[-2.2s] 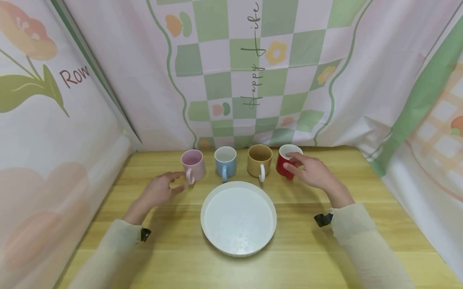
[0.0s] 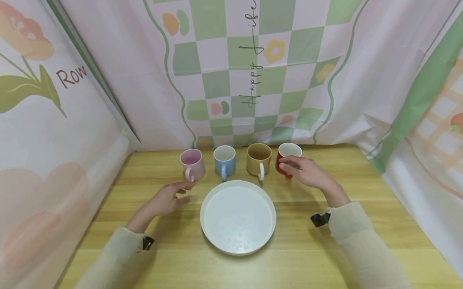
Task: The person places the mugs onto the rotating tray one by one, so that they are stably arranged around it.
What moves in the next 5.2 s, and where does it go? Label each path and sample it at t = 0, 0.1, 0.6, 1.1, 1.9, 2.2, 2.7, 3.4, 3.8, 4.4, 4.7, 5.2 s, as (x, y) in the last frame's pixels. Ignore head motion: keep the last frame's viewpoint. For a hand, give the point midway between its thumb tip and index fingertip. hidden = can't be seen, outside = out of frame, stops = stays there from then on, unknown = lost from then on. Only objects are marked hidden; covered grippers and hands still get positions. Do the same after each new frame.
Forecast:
left hand: (203, 191) (203, 191) (204, 192) (205, 194) (207, 197) (208, 197) (209, 198) (211, 199) stops
right hand: (289, 163) (289, 163) (289, 164) (287, 164) (286, 166) (285, 166) (285, 166) (283, 166) (283, 166) (281, 167) stops

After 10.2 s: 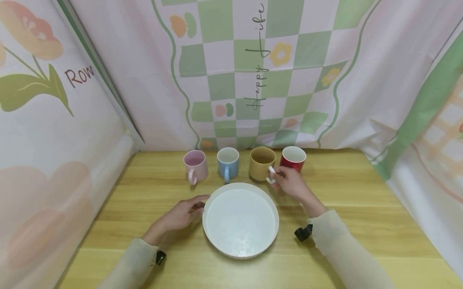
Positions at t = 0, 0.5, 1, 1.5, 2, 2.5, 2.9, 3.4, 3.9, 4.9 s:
yellow mug with white handle: (262, 164) (261, 165) (259, 167) (256, 168) (250, 172) (243, 178) (237, 183) (230, 188) (226, 193) (223, 198)
right hand: (281, 175) (281, 176) (281, 179) (279, 180) (275, 185) (269, 192) (264, 196) (258, 200) (255, 203) (252, 207)

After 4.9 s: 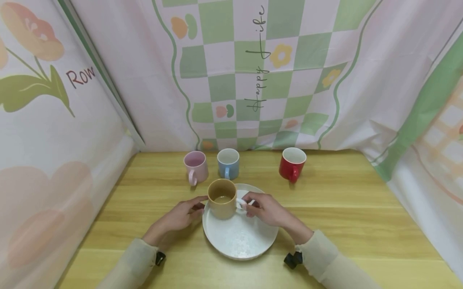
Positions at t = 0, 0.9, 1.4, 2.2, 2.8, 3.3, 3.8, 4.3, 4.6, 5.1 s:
right hand: (252, 207) (251, 202) (251, 196) (251, 192) (255, 187) (262, 182) (267, 179) (274, 175) (277, 172) (282, 170)

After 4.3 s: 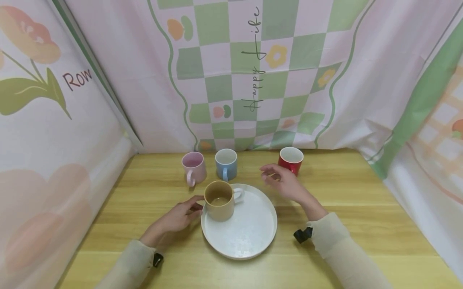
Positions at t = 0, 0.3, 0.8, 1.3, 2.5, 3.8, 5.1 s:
right hand: (271, 174) (275, 172) (279, 170) (284, 169) (296, 170) (304, 170) (300, 172)

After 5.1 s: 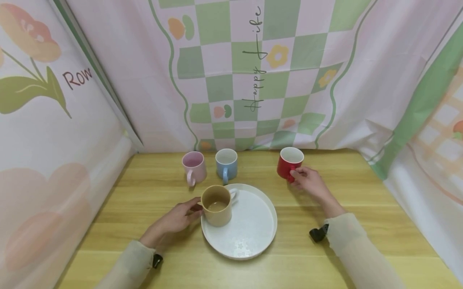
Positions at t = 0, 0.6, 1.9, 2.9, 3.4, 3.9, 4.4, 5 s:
red mug with white interior: (290, 164) (290, 164) (287, 165) (280, 166) (275, 168) (271, 171) (266, 175) (261, 181)
right hand: (301, 172) (300, 174) (300, 174) (295, 178) (291, 182) (288, 185) (285, 191) (281, 198)

